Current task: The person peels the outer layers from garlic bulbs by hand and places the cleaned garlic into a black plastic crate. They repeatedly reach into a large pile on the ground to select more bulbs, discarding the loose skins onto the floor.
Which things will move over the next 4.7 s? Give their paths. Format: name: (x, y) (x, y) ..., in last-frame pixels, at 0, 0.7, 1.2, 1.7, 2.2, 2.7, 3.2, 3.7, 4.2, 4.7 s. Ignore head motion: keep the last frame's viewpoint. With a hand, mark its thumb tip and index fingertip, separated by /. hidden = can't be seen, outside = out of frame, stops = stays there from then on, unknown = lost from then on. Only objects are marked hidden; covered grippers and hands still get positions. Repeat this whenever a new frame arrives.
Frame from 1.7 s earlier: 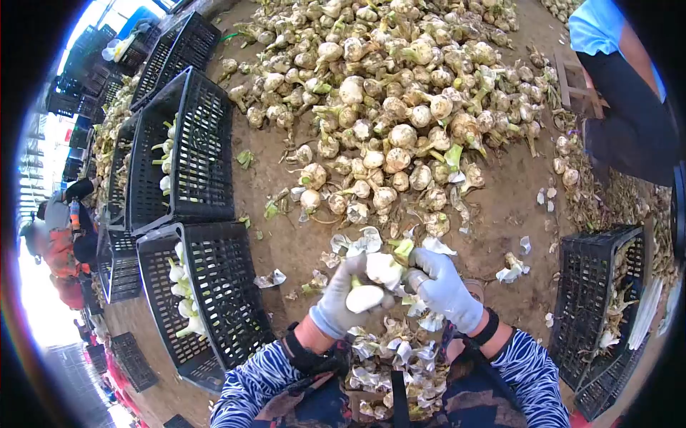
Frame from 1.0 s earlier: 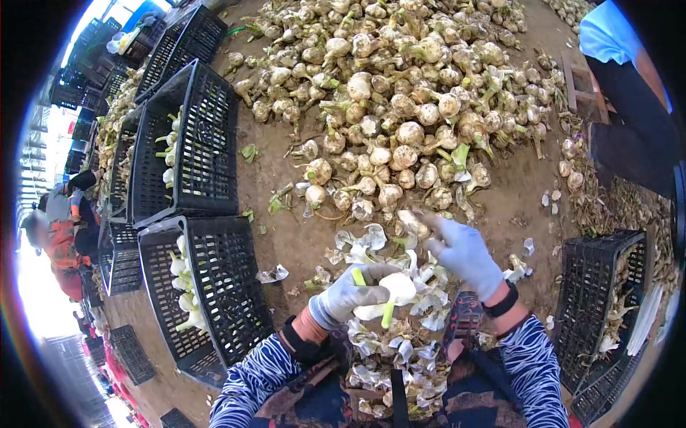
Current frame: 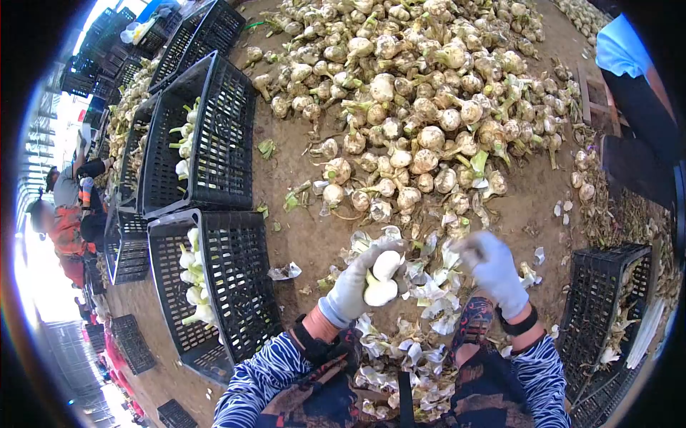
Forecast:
small peeled white garlic bulb: (381, 292) (381, 285) (174, 170) hidden hidden hidden hidden hidden hidden hidden
white garlic bulb with green stem: (387, 264) (382, 255) (149, 156) hidden hidden hidden hidden hidden hidden hidden
large garlic bulb with green stem: (458, 229) hidden hidden hidden (427, 271) (456, 277) (452, 275) (438, 271) (410, 259) (403, 254)
left hand: (371, 248)/(398, 247) (365, 241)/(389, 244) (162, 171)/(175, 157) (408, 264)/(394, 233) (447, 293)/(426, 249) (453, 296)/(454, 259) (452, 304)/(465, 269) (441, 269)/(443, 243) (399, 249)/(414, 245) (383, 238)/(404, 244)
right hand: (472, 249)/(467, 238) (407, 294)/(394, 267) (429, 302)/(436, 290) (450, 227)/(458, 224) (430, 255)/(436, 250) (477, 280)/(453, 264) (464, 274)/(455, 267) (455, 272)/(448, 267) (448, 272)/(435, 264) (413, 268)/(424, 240)

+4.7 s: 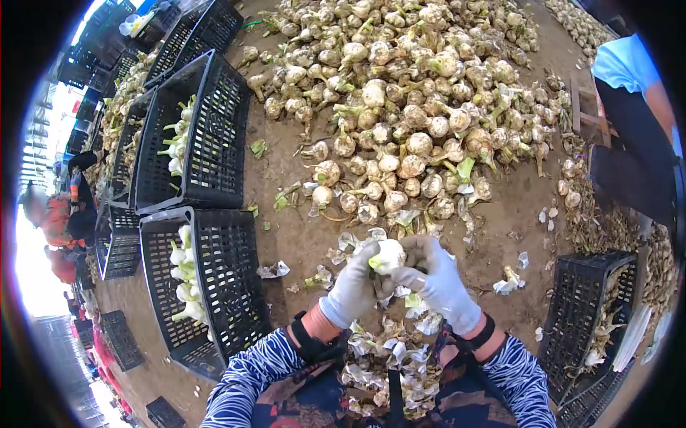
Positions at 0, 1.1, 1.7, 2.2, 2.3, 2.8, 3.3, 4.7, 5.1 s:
large garlic bulb with green stem: (388, 256) (395, 279) (392, 268) (393, 266) (393, 268) (382, 256) (382, 285) (404, 287) (403, 269)
left hand: (369, 240)/(389, 246) (381, 267)/(398, 260) (404, 288)/(388, 247) (403, 286)/(388, 249) (401, 285)/(390, 251) (366, 249)/(386, 249) (372, 275)/(398, 282) (380, 285)/(387, 274) (372, 264)/(384, 250)
right hand: (397, 269)/(408, 243) (412, 239)/(412, 214) (405, 263)/(404, 260) (412, 269)/(410, 261) (414, 268)/(415, 261) (400, 283)/(397, 273) (434, 239)/(421, 233) (407, 302)/(405, 275) (409, 289)/(410, 259)

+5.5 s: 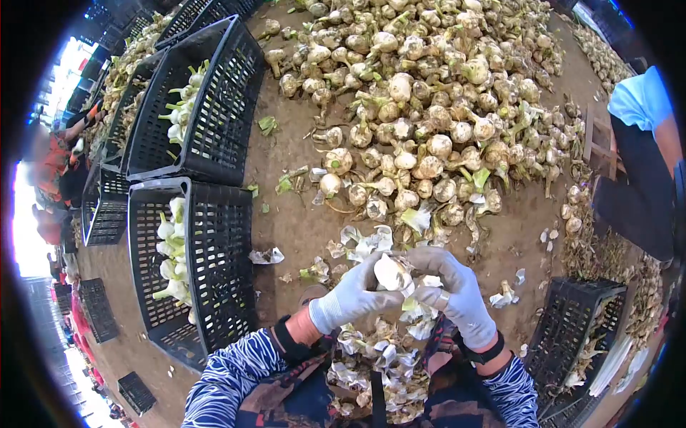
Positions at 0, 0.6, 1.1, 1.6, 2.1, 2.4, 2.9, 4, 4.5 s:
large garlic bulb with green stem: (391, 274) (384, 288) (385, 285) (379, 280) (406, 304) (207, 148) hidden hidden hidden
pale garlic bulb with long stem: (330, 184) (330, 184) (330, 184) (330, 184) (330, 184) (330, 184) (339, 187) (399, 260) (405, 275)
left hand: (402, 300)/(398, 257) (396, 317)/(395, 278) (393, 313)/(372, 237) (390, 295)/(365, 231) (402, 284)/(405, 248) (192, 154)/(217, 136) (341, 186)/(328, 172) (409, 282)/(398, 244) (414, 287)/(411, 249)
right hand: (412, 297)/(411, 265) (393, 302)/(397, 283) (396, 293)/(392, 264) (409, 264)/(410, 256) (426, 235)/(424, 222) (433, 258)/(431, 251) (418, 280)/(422, 268) (431, 260)/(415, 265) (421, 267)/(415, 261)

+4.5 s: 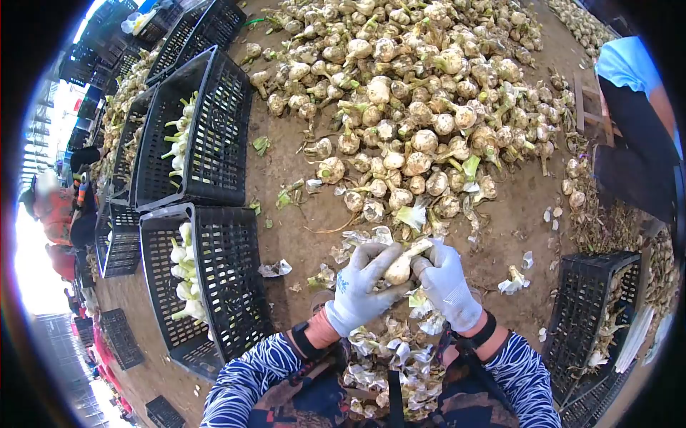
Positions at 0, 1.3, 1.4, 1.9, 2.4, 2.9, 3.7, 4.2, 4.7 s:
pale garlic bulb with long stem: (397, 270) (387, 284) (390, 295) (394, 249) (378, 267) (334, 254) (351, 254) (377, 277) (383, 278)
garlic bulb with yellowish stem: (354, 200) (354, 200) (354, 200) (354, 200) (354, 200) (354, 200) (367, 228) (398, 260) (401, 264)
left hand: (406, 281)/(397, 244) (375, 268)/(402, 281) (378, 279)/(402, 287) (379, 270)/(388, 240) (363, 245)/(377, 231) (329, 235)/(337, 221) (372, 244)/(357, 218) (409, 280)/(390, 246) (412, 281)/(395, 243)
right hand: (413, 260)/(407, 256) (431, 232)/(419, 231) (432, 232)/(434, 223) (405, 261)/(411, 252) (438, 249)/(440, 248) (415, 296)/(420, 276) (408, 262)/(409, 257) (417, 256)/(409, 254) (418, 264)/(417, 254)

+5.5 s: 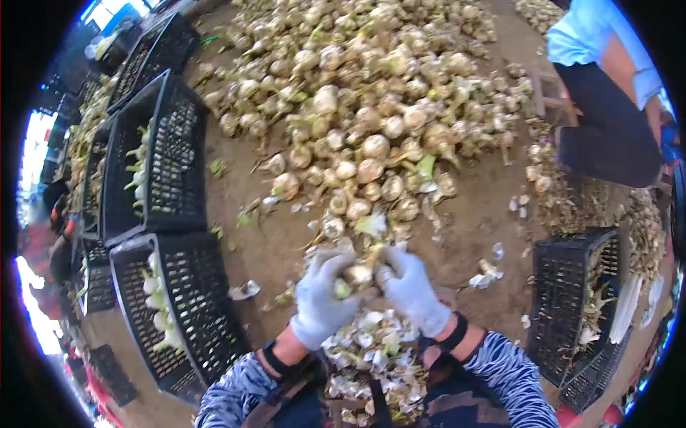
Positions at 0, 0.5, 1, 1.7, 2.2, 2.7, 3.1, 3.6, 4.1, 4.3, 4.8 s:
pale garlic bulb with long stem: (342, 289) (336, 285) (343, 291) (330, 298) (328, 296) (328, 294) (336, 302) stops
garlic bulb with yellowish stem: (360, 274) (366, 271) (368, 277) (349, 273) (347, 281) (348, 276) (353, 276) (346, 274) (341, 267) (340, 269) (348, 268)
left hand: (369, 292)/(352, 257) (375, 290)/(356, 262) (373, 292)/(363, 263) (331, 271)/(342, 254) (357, 297)/(349, 264) (358, 292)/(344, 259) (341, 276)/(353, 262) (335, 275)/(346, 257) (339, 270)/(341, 255) (342, 275)/(340, 260) (335, 281)/(344, 257)
right hand: (381, 268)/(380, 263) (384, 270)/(381, 262) (388, 268)/(384, 259) (368, 269)/(361, 262) (350, 275)/(353, 270) (371, 275)/(361, 266) (376, 273)/(372, 275) (370, 285)/(363, 283) (357, 281)/(355, 256) (359, 276)/(351, 261) (367, 253)/(365, 255)

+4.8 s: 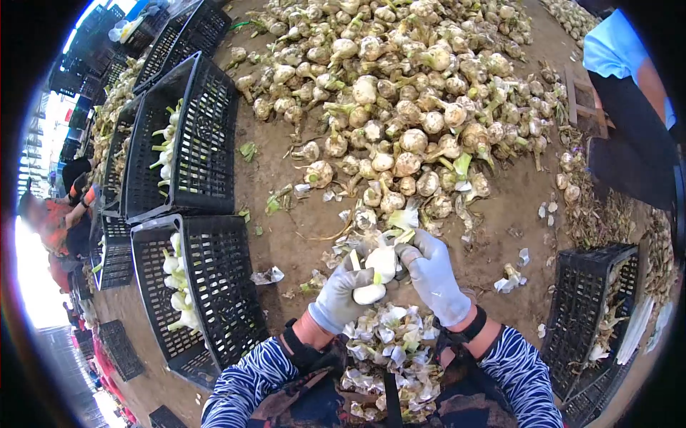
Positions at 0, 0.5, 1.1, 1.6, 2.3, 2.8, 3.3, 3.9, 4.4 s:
pale garlic bulb with long stem: (369, 293) (372, 309) (362, 289) (359, 302) (342, 300) (341, 297) (178, 300) hidden hidden
garlic bulb with yellowish stem: (382, 262) (403, 288) (392, 293) (408, 246) (357, 278) (348, 270) (168, 277) hidden hidden
left hand: (369, 275)/(378, 250) (394, 305)/(406, 274) (389, 300)/(390, 279) (370, 280)/(380, 256) (348, 260)/(380, 257) (331, 256)/(355, 252) (145, 270)/(161, 261) (364, 237)/(331, 215) (403, 318)/(406, 307)
right hand: (402, 249)/(399, 250) (434, 239)/(433, 243) (411, 292)/(409, 281) (421, 272)/(417, 269) (448, 262)/(451, 252) (376, 315)/(373, 313) (389, 378)/(381, 371) (461, 236)/(465, 225) (491, 189)/(507, 179)

